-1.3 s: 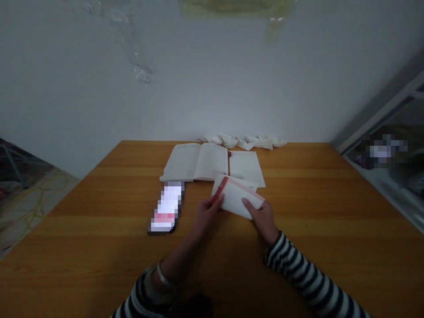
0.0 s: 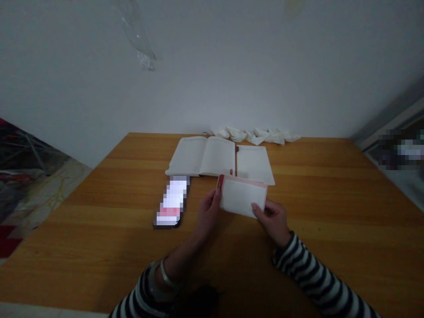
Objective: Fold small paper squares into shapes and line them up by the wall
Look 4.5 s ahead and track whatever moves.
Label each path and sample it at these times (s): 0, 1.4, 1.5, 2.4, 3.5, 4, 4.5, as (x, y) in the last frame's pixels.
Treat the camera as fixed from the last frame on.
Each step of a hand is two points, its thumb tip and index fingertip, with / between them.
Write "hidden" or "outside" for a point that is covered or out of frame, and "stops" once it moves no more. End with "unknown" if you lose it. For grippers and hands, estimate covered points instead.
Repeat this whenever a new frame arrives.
white paper sheet with red stripe: (243, 196) (243, 197) (243, 197) (254, 244) (248, 219) (242, 218) (241, 222)
left hand: (223, 188)/(229, 193) (221, 188)/(227, 202) (221, 188)/(227, 202) (242, 210)/(232, 227) (225, 188)/(231, 193) (235, 200)/(234, 214) (237, 200)/(238, 202)
right hand: (252, 205)/(250, 210) (253, 204)/(251, 210) (254, 205)/(251, 210) (247, 205)/(249, 220) (258, 194)/(252, 202) (256, 194)/(248, 199) (253, 197)/(246, 204)

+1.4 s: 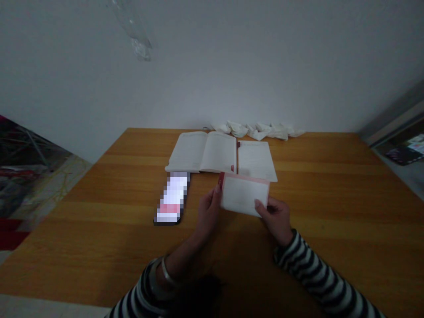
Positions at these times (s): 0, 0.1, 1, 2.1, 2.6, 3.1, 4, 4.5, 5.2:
white paper sheet with red stripe: (244, 194) (245, 195) (256, 242) (249, 217) (243, 216) (242, 219) (244, 214) (252, 202) (233, 236)
left hand: (222, 185)/(227, 199) (222, 186)/(227, 200) (244, 207)/(233, 225) (226, 185)/(232, 190) (237, 197)/(235, 211) (238, 197)/(239, 200) (238, 198)/(237, 211) (241, 208)/(235, 224) (234, 199)/(233, 212)
right hand: (255, 202)/(252, 207) (255, 202)/(253, 207) (249, 203)/(250, 217) (260, 192)/(253, 199) (257, 191)/(249, 196) (254, 194)/(247, 201) (259, 190)/(254, 200) (271, 187)/(261, 192) (246, 202)/(246, 212)

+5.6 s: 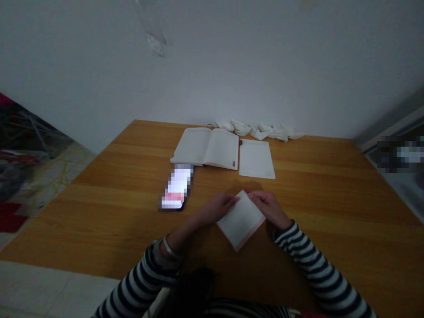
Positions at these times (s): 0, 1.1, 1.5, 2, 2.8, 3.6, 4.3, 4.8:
white paper sheet with red stripe: (240, 220) (250, 208) (247, 221) (242, 178) (242, 184) (244, 185) (242, 187) (246, 190)
left hand: (241, 198)/(238, 211) (238, 201)/(231, 213) (239, 209)/(249, 207) (232, 187)/(236, 185) (230, 180)/(227, 172) (229, 181)/(232, 189) (225, 182)/(226, 197) (229, 185)/(228, 199)
right hand: (249, 195)/(252, 208) (261, 185)/(261, 195) (253, 192)/(249, 200) (255, 195)/(249, 187) (250, 192)/(250, 203) (251, 192)/(252, 204) (251, 192)/(256, 199) (250, 192)/(245, 191)

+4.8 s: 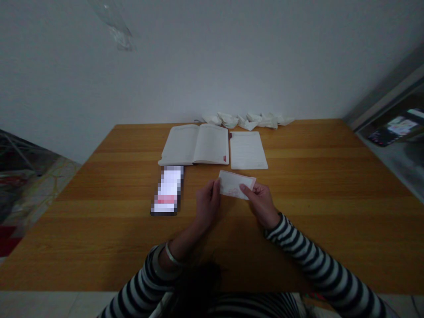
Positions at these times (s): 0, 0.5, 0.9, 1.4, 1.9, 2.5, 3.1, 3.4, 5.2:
white paper sheet with red stripe: (237, 185) (239, 185) (231, 180) (231, 181) (231, 179) (230, 180) (238, 178) (232, 175) (225, 181)
left hand: (219, 181)/(220, 196) (224, 186)/(224, 196) (213, 179)/(215, 192) (215, 173)/(216, 186) (223, 178)/(219, 204) (227, 185)/(223, 204) (235, 189)/(229, 210) (230, 184)/(226, 206) unknown
right hand: (241, 186)/(237, 185) (233, 193)/(234, 183) (237, 190)/(239, 181) (234, 193)/(234, 201) (233, 191)/(233, 198) (239, 189)/(241, 193) (242, 184)/(242, 205) (261, 172)/(252, 181) (238, 192)/(233, 189)

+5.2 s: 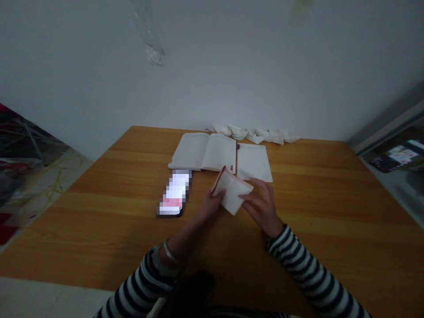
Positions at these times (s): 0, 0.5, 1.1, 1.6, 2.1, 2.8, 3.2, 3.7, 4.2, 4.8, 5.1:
white paper sheet with red stripe: (232, 190) (233, 188) (238, 186) (242, 186) (239, 186) (240, 186) (239, 184) (242, 185) (241, 184) (235, 181) (237, 181)
right hand: (243, 202)/(239, 198) (245, 206)/(239, 206) (245, 197)/(246, 205) (247, 196)/(246, 202) (251, 193)/(253, 200) (252, 194)/(255, 204) (254, 191)/(262, 186) (241, 195)/(241, 211) (253, 192)/(240, 213) (247, 193)/(244, 213) (248, 194)/(244, 212)

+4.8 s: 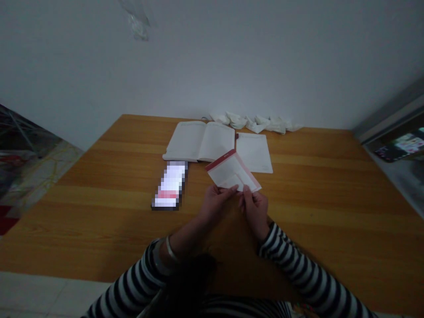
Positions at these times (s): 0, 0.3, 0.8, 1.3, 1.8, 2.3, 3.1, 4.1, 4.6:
white paper sheet with red stripe: (233, 173) (235, 172) (239, 181) (247, 173) (226, 202) (221, 194) (238, 170) (243, 180) (237, 175)
left hand: (239, 187)/(239, 192) (230, 179)/(239, 192) (224, 181)/(223, 165) (238, 192)/(236, 171) (230, 191)/(227, 191) (230, 189)/(224, 194) (235, 190)/(231, 170) (239, 190)/(240, 193) (236, 187)/(233, 191)
right hand: (245, 186)/(242, 205) (247, 186)/(243, 205) (254, 180)/(255, 196) (254, 180)/(268, 164) (240, 193)/(234, 195) (237, 203)/(234, 203) (245, 186)/(245, 188) (247, 184)/(240, 189) (242, 188)/(239, 177)

